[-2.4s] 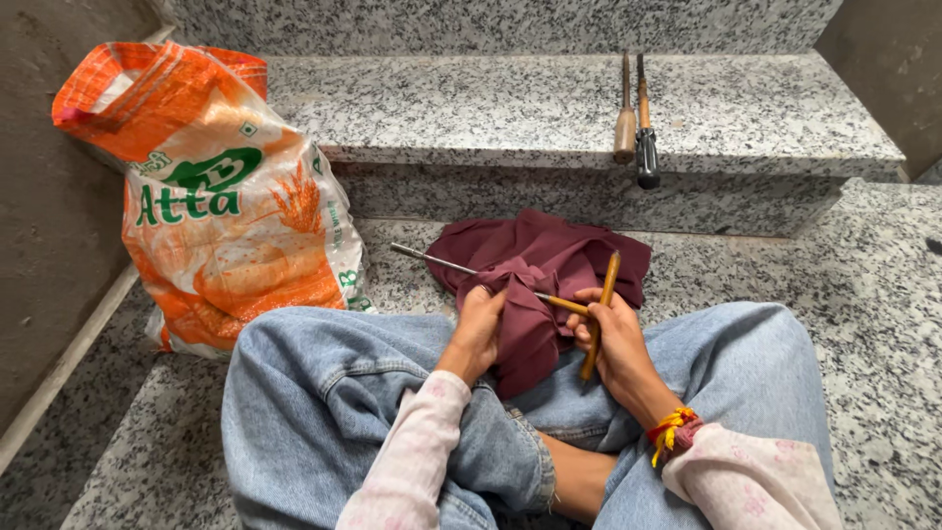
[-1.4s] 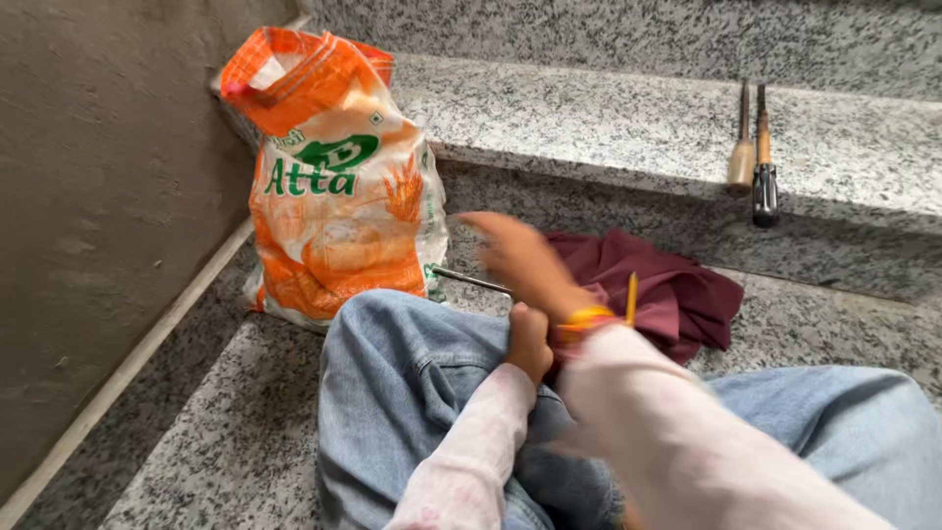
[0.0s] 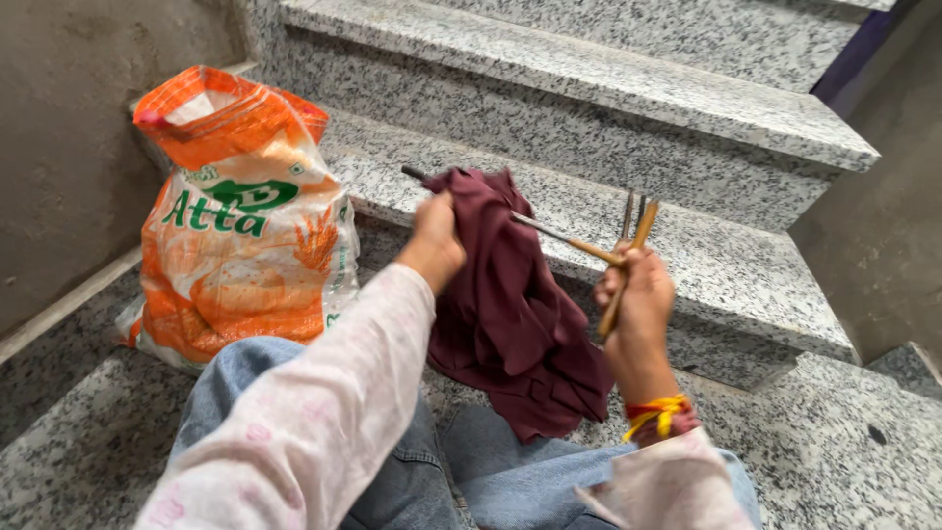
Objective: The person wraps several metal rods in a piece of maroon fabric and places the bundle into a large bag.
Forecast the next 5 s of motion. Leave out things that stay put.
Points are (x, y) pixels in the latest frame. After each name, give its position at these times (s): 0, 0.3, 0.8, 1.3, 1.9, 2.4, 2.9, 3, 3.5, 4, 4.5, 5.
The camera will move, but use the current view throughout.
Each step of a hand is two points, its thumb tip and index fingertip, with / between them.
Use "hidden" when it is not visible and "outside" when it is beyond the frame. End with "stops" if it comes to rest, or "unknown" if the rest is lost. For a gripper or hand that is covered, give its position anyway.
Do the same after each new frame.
maroon cloth: (508, 302) (503, 306) (497, 343) (501, 339) (489, 329) (511, 343) (511, 344) (514, 347) (506, 355) (496, 354) (502, 357) (504, 357)
yellow T-handle socket wrench: (567, 238) (584, 249) (563, 329) (547, 351) (531, 345) (507, 351) (492, 354) (493, 355) (533, 365) (526, 369) (526, 379) (514, 383)
left hand: (461, 184)/(469, 182) (449, 176)/(455, 172) (432, 266)/(438, 268) (432, 277)/(423, 279) (413, 248)/(434, 249) (517, 355)/(519, 355) (523, 387)/(531, 365) (522, 388)/(529, 372) (442, 320)/(439, 316) (416, 314)/(418, 319) (420, 324)/(412, 325) (635, 336)/(611, 299)
right hand: (631, 251)/(623, 256) (657, 265)/(648, 267) (620, 336)/(617, 339) (607, 358)/(600, 366) (584, 359)/(576, 359) (554, 364)/(548, 348) (541, 371)/(537, 349) (537, 370)/(531, 353) (580, 373)/(572, 376) (577, 378)/(570, 382) (582, 386)/(576, 387) (572, 385)/(564, 386)

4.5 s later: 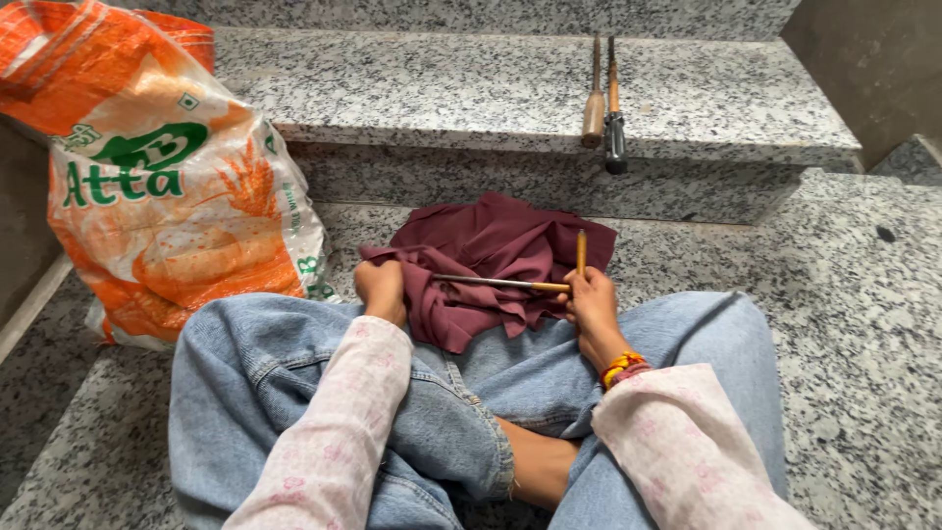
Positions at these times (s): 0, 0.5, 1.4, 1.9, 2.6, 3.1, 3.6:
yellow T-handle socket wrench: (515, 284) (502, 291) (513, 285) (523, 258) (584, 149) (651, 84) (615, 104)
left hand: (392, 257)/(385, 260) (617, 211)/(585, 177) (478, 252)/(472, 245) (379, 223)/(394, 218) (370, 168)/(390, 169) (360, 166)/(379, 172) (400, 183)/(411, 184)
right hand: (574, 276)/(568, 278) (563, 277)/(556, 280) (567, 275)/(560, 279) (585, 261)/(579, 271) (660, 178)/(649, 186) (668, 97)/(665, 107) (613, 128)/(619, 107)

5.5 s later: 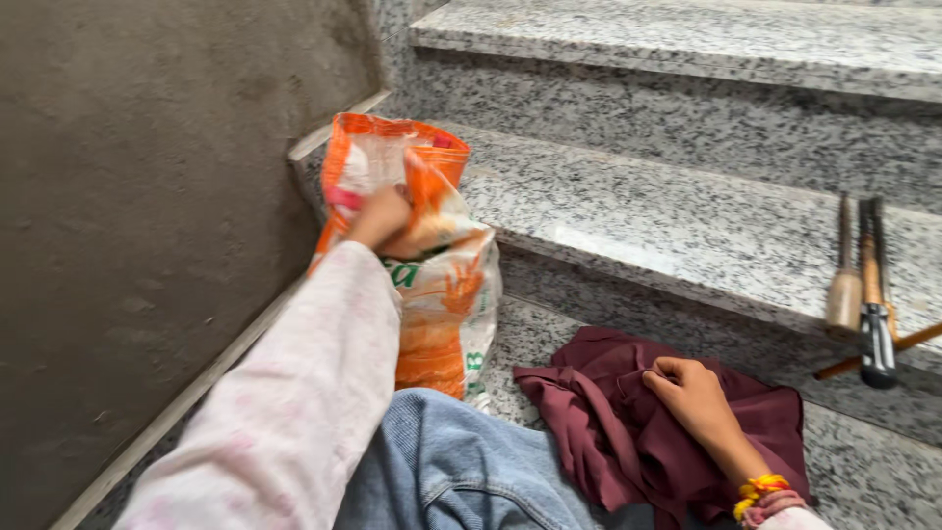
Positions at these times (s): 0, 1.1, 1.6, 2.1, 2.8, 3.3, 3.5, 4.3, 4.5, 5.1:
maroon cloth: (655, 424) (655, 424) (655, 424) (655, 424) (655, 424) (661, 418) (658, 419) (676, 428) (664, 414) (633, 407)
long screwdriver with brown handle: hidden hidden (354, 169) (486, 59) (678, 346) (712, 393) (733, 399) (634, 390) (612, 427) (703, 406)
orange and white Atta sack: (412, 265) (401, 269) (400, 289) stops
left hand: (411, 205)/(405, 205) (400, 280)/(394, 277) (362, 148)/(348, 141) outside (718, 434)/(734, 431) (643, 460)/(608, 432) (613, 411)/(605, 415) (636, 407)/(653, 418) (568, 372)/(581, 372) (523, 350)/(540, 340)
right hand: (647, 372)/(664, 382) (640, 371)/(648, 374) (662, 373)/(666, 375) (732, 390)/(727, 396) (725, 492)/(712, 465) (696, 497)/(699, 494) (703, 499)/(711, 489) (659, 509)/(668, 486) (683, 529)/(689, 508) (790, 513)/(798, 504)

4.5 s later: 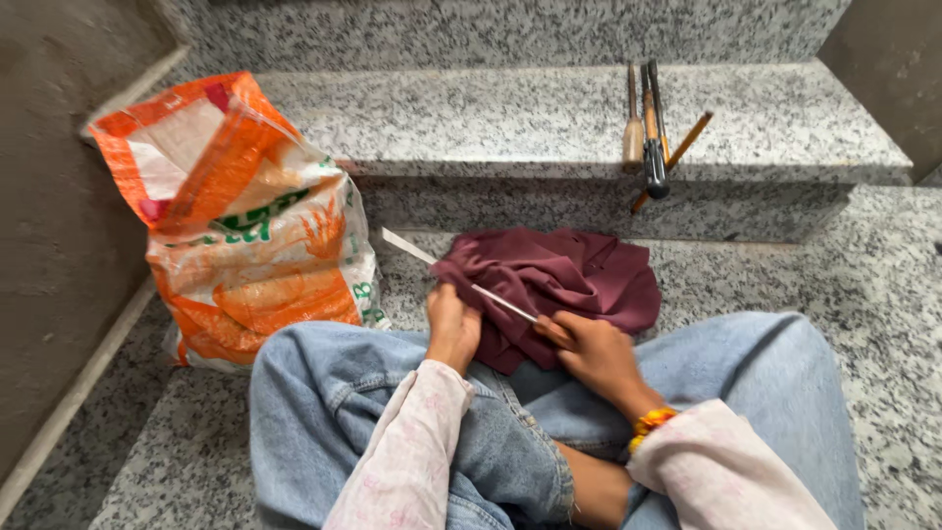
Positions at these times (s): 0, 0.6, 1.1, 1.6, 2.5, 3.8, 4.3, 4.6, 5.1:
maroon cloth: (545, 290) (520, 293) (520, 295) (519, 295) (531, 295) stops
long screwdriver with brown handle: (489, 294) (551, 254) (526, 294) (530, 299) (519, 288) (514, 252) (509, 256) (531, 241) (537, 228)
left hand: (452, 276)/(462, 272) (407, 270)/(419, 257) (404, 266)/(416, 256) (391, 277)/(396, 270) (426, 275)/(431, 268) (530, 294)/(536, 286) (532, 298)/(535, 281) (544, 316)/(548, 305) (527, 295)/(537, 298)
right hand: (559, 347)/(559, 331) (625, 305)/(629, 296) (610, 328)/(611, 318) (612, 322)/(612, 314) (616, 318)/(611, 308) (545, 341)/(545, 337) (552, 332)/(557, 344) (564, 324)/(558, 322) (564, 315)/(560, 325)

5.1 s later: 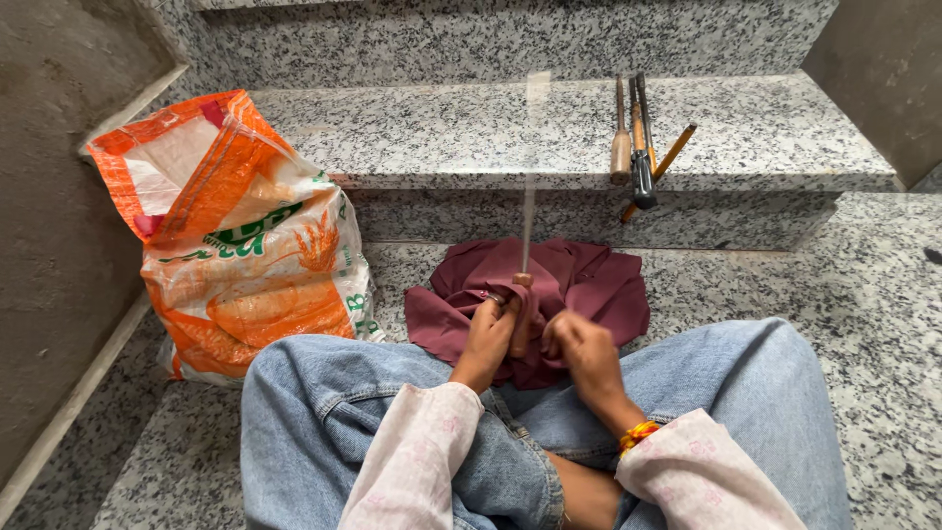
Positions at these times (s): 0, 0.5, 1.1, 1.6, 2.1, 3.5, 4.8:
long screwdriver with brown handle: (528, 236) (651, 288) (643, 300) (645, 303) (644, 305) (638, 301) (666, 276)
left hand: (519, 301)/(529, 304) (551, 333)/(547, 319) (516, 300)/(520, 294) (493, 293)/(504, 291) (530, 322)/(534, 310) (537, 307)/(531, 337) (528, 307)/(533, 335)
right hand: (554, 320)/(551, 331) (638, 281)/(610, 296) (648, 291)/(624, 294) (638, 292)/(614, 297) (619, 300)/(596, 310) (616, 300)/(594, 310) (582, 308)/(569, 302)

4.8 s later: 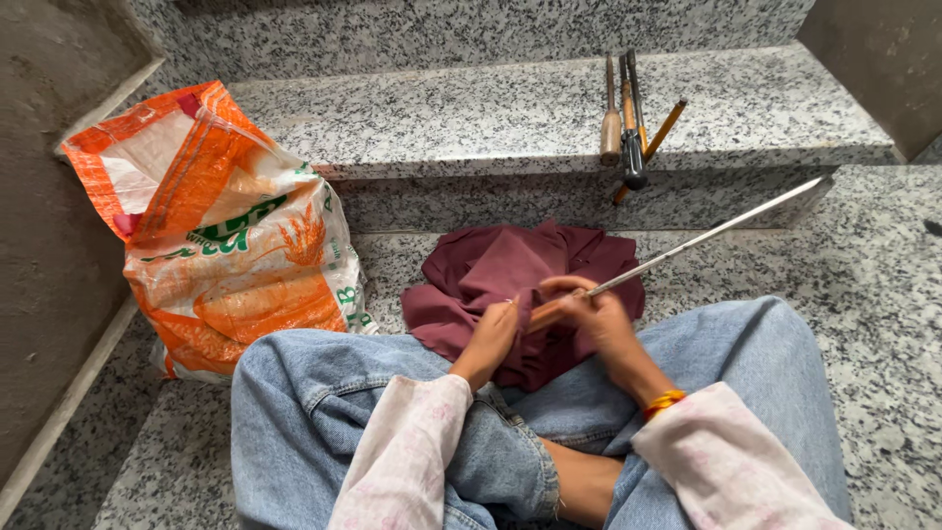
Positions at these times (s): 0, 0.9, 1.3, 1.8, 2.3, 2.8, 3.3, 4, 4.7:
long screwdriver with brown handle: (655, 261) (507, 253) (472, 301) (485, 269) (514, 295) (477, 276) (478, 276) (500, 297) (502, 288)
left hand: (516, 297)/(522, 325) (512, 289)/(519, 271) (444, 272)/(449, 266) (513, 295)/(518, 290) (399, 279)/(406, 273) (463, 277)/(466, 269) (464, 271)/(465, 272) (425, 272)/(429, 269) (415, 268)/(422, 264)
right hand: (570, 297)/(556, 291) (538, 325)/(542, 312) (529, 350)/(534, 330) (533, 334)/(544, 327) (602, 308)/(604, 291) (570, 337)/(565, 311) (560, 336)/(557, 313) (592, 318)/(585, 308) (601, 316)/(593, 304)

